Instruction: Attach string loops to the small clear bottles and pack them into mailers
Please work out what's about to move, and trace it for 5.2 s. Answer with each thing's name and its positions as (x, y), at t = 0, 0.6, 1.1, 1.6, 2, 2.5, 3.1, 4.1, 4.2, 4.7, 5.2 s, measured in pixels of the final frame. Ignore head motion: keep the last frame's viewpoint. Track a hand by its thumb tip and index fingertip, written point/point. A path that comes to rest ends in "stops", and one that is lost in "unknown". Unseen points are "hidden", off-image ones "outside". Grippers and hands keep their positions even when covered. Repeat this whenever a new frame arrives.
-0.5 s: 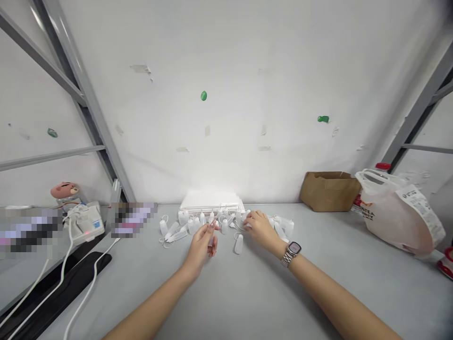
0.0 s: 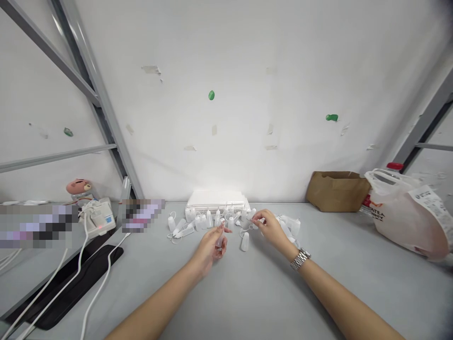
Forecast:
small clear bottle: (220, 237) (222, 234) (234, 235) (234, 237) (235, 239) (234, 234) (218, 226) (232, 238) (233, 240) (234, 244) (237, 247)
white cap with string loop: hidden hidden hidden hidden hidden hidden (237, 219) (247, 230) (244, 233) (244, 238) (243, 243)
left hand: (224, 222)/(230, 232) (225, 222)/(231, 230) (241, 236)/(238, 229) (239, 233)/(236, 231) (238, 232)/(239, 231) (235, 230)/(238, 224) (222, 219)/(226, 222) (232, 230)/(238, 242) (234, 233)/(239, 245) (236, 235)/(239, 250) (237, 239)/(240, 236)
right hand: (254, 219)/(253, 222) (253, 226)/(248, 227) (245, 228)/(244, 228) (247, 228)/(245, 228) (243, 232)/(239, 231) (246, 226)/(239, 231) (240, 222)/(241, 223) (248, 228)/(246, 229) (247, 233)/(244, 233) (245, 240)/(244, 238) (244, 243)/(244, 246)

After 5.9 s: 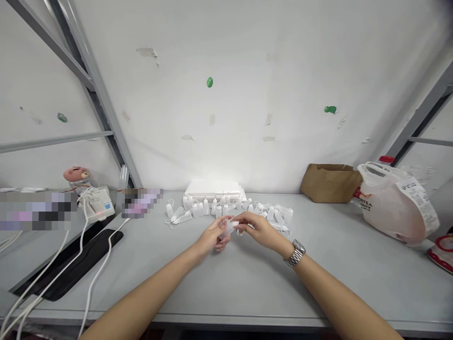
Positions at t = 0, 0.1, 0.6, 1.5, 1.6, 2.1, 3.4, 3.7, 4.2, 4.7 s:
small clear bottle: (227, 230) (227, 231) (229, 225) (219, 219) (220, 219) (219, 220) (223, 224) (225, 225) stops
white cap with string loop: (234, 224) (235, 223) (235, 223) (223, 212) (223, 211) (223, 212) (231, 218) (232, 220) stops
left hand: (228, 218)/(234, 219) (229, 219)/(234, 217) (228, 230)/(233, 213) (219, 213)/(222, 214) (219, 214)/(223, 213) (219, 213)/(222, 212) (225, 220)/(226, 212) stops
right hand: (237, 225)/(233, 223) (237, 224)/(233, 224) (236, 220)/(242, 231) (235, 222)/(231, 216) (235, 224)/(230, 215) (237, 221)/(234, 218) (243, 213)/(239, 216) (243, 214)/(240, 217) (241, 215)/(239, 220) (241, 215)/(238, 221)

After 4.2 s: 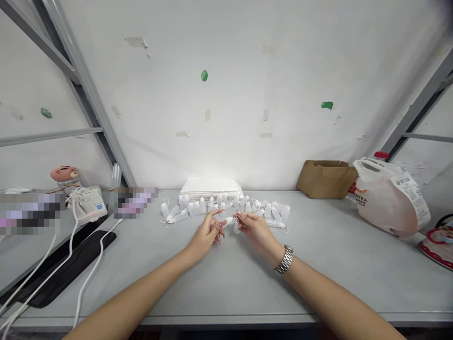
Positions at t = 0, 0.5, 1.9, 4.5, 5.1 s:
small clear bottle: (223, 224) (224, 225) (224, 230) (203, 212) (201, 211)
white cap with string loop: (229, 219) (230, 220) (230, 224) (203, 203) (202, 203)
left hand: (224, 221)/(224, 212) (224, 221)/(224, 212) (227, 224)/(226, 214) (207, 216)/(202, 204) (207, 215)/(202, 207)

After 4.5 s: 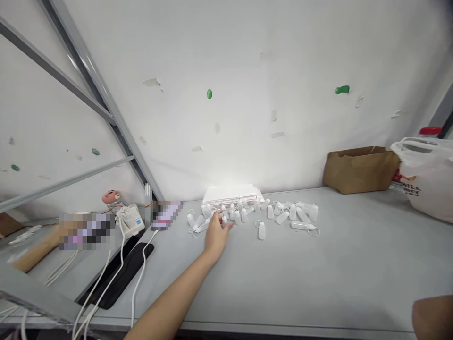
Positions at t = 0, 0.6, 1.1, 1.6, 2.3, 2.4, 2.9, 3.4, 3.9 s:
small clear bottle with white cap: (282, 217) (282, 217) (282, 217) (282, 217) (282, 217) (282, 217) (282, 217) (296, 207) (292, 217)
left hand: (229, 223)/(223, 211) (229, 223)/(223, 214) (230, 220)/(220, 210) (228, 220)/(221, 211) (229, 221)/(220, 205) (230, 221)/(220, 205) (230, 221)/(222, 207) (230, 220)/(220, 207) (230, 221)/(216, 202)

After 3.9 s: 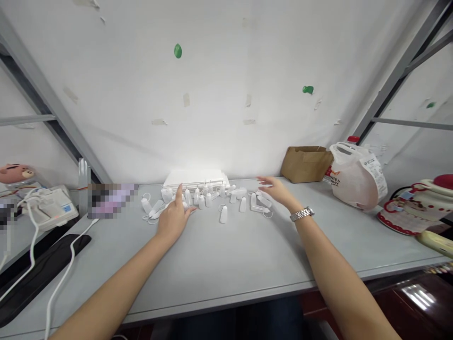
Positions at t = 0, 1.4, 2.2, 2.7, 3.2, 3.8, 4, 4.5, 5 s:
white bubble mailer: (195, 177) (195, 177) (195, 177) (194, 165) (200, 169) (185, 234) (187, 266) (216, 273) (219, 276)
left hand: (194, 205)/(180, 186) (198, 206)/(183, 186) (156, 186)/(176, 183) (164, 187)/(180, 190) (179, 191)/(192, 197) (174, 205)/(183, 195) (189, 238)/(198, 226) (209, 280)/(211, 247) (231, 337)/(237, 278)
right hand: (262, 187)/(258, 179) (267, 187)/(265, 187) (215, 177)/(224, 178) (220, 160)/(226, 160) (226, 168)/(232, 167) (213, 321)/(199, 314) (211, 300)/(190, 293) (214, 214)/(210, 211) (226, 212)/(227, 213)

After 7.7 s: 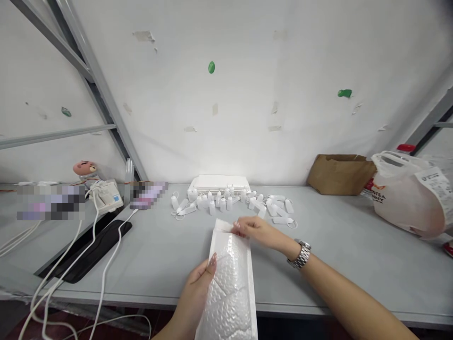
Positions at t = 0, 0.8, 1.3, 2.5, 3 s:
small clear bottle with string loop: (262, 212) (250, 207) (247, 224) hidden hidden
left hand: (217, 254)/(221, 255) (210, 254)/(215, 251) (222, 259)/(228, 263) (215, 254)/(220, 254) (215, 256)/(221, 255)
right hand: (237, 220)/(241, 233) (246, 209)/(245, 211) (240, 215)/(252, 224) (229, 227)/(229, 231) (228, 229)/(241, 243)

